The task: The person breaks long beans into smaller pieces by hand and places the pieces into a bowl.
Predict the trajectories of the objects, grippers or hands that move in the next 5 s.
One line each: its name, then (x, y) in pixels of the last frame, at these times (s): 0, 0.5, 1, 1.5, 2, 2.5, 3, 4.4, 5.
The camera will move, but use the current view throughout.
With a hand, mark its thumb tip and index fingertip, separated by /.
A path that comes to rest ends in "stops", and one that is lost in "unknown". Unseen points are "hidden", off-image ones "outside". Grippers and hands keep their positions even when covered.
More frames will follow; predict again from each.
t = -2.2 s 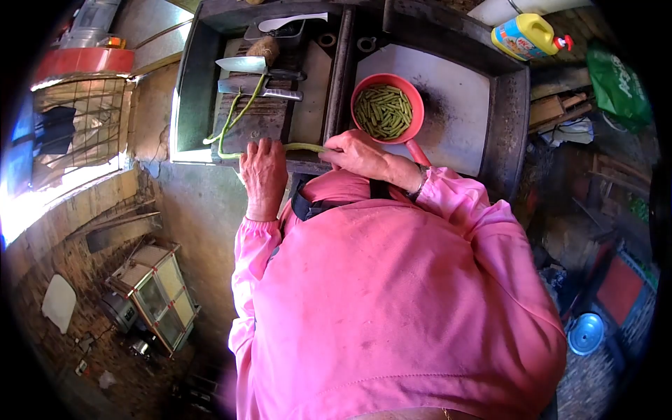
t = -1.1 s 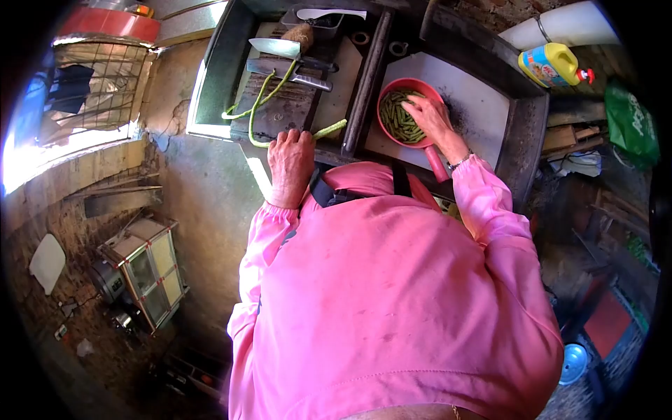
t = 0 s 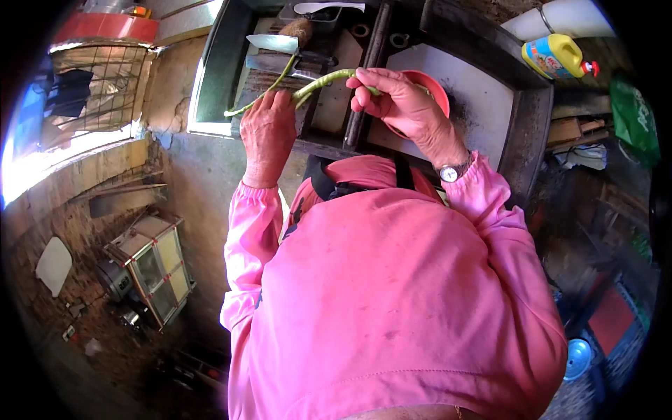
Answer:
long green bean: (286, 100) (285, 123) (291, 131) (290, 131) (311, 123) (300, 131) (311, 137) (288, 111) (292, 119)
left hand: (290, 104)/(285, 104) (290, 129)/(285, 129) (295, 136)/(294, 129) (295, 137)/(291, 130) (319, 129)/(312, 126) (305, 140)/(299, 140) (314, 143)/(309, 143) (288, 118)/(283, 108) (311, 121)/(304, 113)
right hand: (367, 68)/(352, 81) (437, 66)/(427, 73) (344, 129)/(340, 110) (344, 142)/(349, 153) (367, 104)/(351, 117) (419, 76)/(411, 81) (379, 93)/(371, 89) (366, 123)/(360, 138) (376, 113)/(364, 135)

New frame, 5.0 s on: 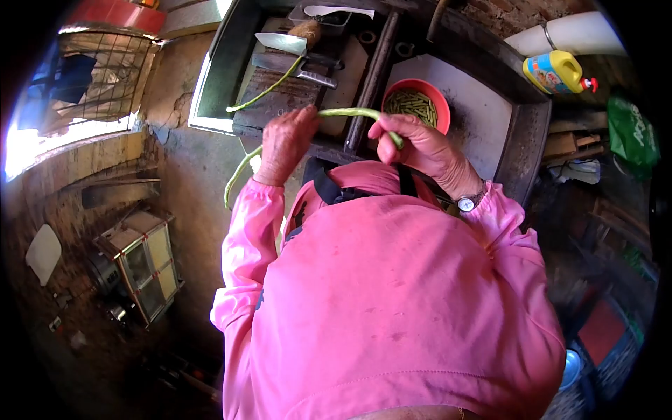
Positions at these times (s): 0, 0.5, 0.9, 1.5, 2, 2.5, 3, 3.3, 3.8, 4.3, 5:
long green bean: (299, 118) (282, 135) (258, 109) (270, 98) (269, 100) stops
left hand: (318, 121)/(313, 113) (301, 131)/(294, 131) (271, 104)/(265, 108) (276, 93)/(276, 87) (363, 50)/(365, 49) (361, 68)/(361, 68) (349, 105)/(347, 102) (329, 129)/(326, 130) (302, 156)/(300, 155) (313, 122)/(309, 119) (413, 103)/(417, 97)
right hand: (387, 116)/(373, 137) (450, 92)/(441, 103) (437, 121)/(437, 130) (437, 141)/(438, 145) (429, 142)/(432, 147) (430, 139)/(432, 146) (429, 143)/(430, 148) (429, 143)/(431, 147) (430, 142)/(431, 146) (431, 141)/(430, 146) (441, 139)/(443, 144)

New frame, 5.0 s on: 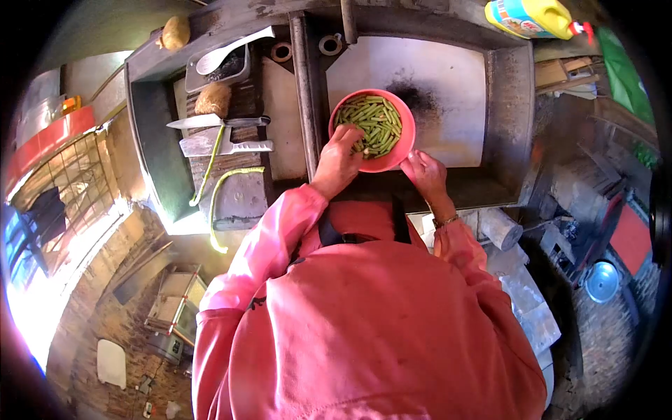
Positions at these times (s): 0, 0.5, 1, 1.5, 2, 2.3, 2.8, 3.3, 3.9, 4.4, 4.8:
long green bean: (219, 182) (219, 182) (219, 182) (216, 190) (219, 240) (229, 259) (240, 261) (262, 262) (259, 256) (269, 250) (306, 237)
left hand: (360, 149)/(361, 138) (258, 200)/(257, 197) (217, 218)/(209, 213) (215, 205)/(211, 199) (219, 251)/(217, 250) (229, 272)/(227, 269) (245, 276)/(239, 274) (263, 266)/(258, 262) (263, 267)/(257, 263) (278, 262)/(274, 256) (307, 247)/(302, 241)
right hand: (409, 157)/(413, 156) (420, 160)/(419, 154) (369, 177)/(370, 166) (369, 182)/(371, 168) (327, 194)/(322, 182) (283, 237)/(284, 217) (295, 247)/(303, 235) (309, 257)/(308, 258) (339, 175)/(343, 164) (317, 256)/(326, 256) (350, 221)/(341, 229)

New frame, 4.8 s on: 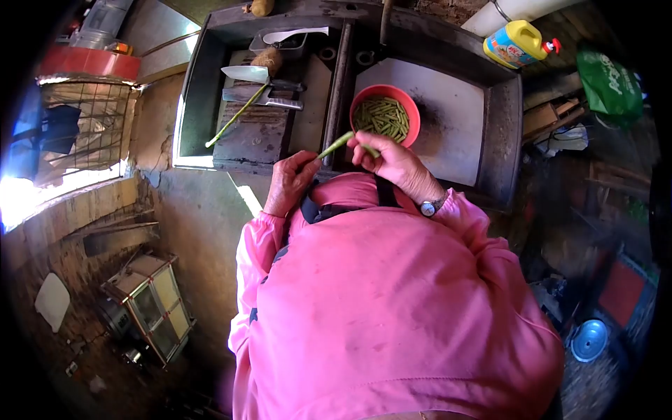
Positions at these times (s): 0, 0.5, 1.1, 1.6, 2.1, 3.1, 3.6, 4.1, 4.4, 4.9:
long green bean: (315, 159) (303, 155) (297, 153) (291, 159) (296, 160) (292, 157) (308, 151) (310, 143) (308, 163) (334, 149)
left hand: (314, 163)/(310, 161) (304, 160)/(302, 156) (308, 156)/(303, 151) (294, 165)/(290, 161) (298, 167)/(293, 159) (296, 163)/(290, 161) (309, 157)/(306, 145) (311, 151)/(304, 156) (313, 169)/(305, 172) (324, 152)/(323, 145)
right hand: (362, 134)/(351, 144) (391, 109)/(398, 108) (337, 157)/(341, 159) (390, 92)/(378, 95) (358, 118)/(355, 117) (386, 82)/(371, 88) (331, 143)/(333, 161) (343, 130)/(333, 146) (385, 82)/(369, 83) (345, 151)/(342, 164)

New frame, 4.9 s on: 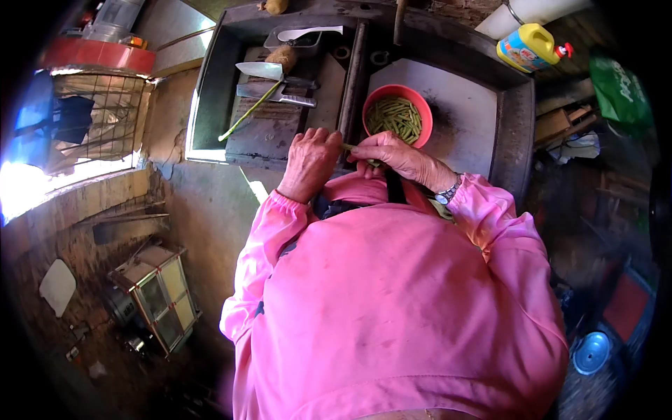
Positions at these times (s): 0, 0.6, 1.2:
long green bean: (344, 147) (354, 133) (330, 131)
right hand: (355, 149)/(352, 162) (381, 119)/(369, 129) (428, 83)/(416, 91)

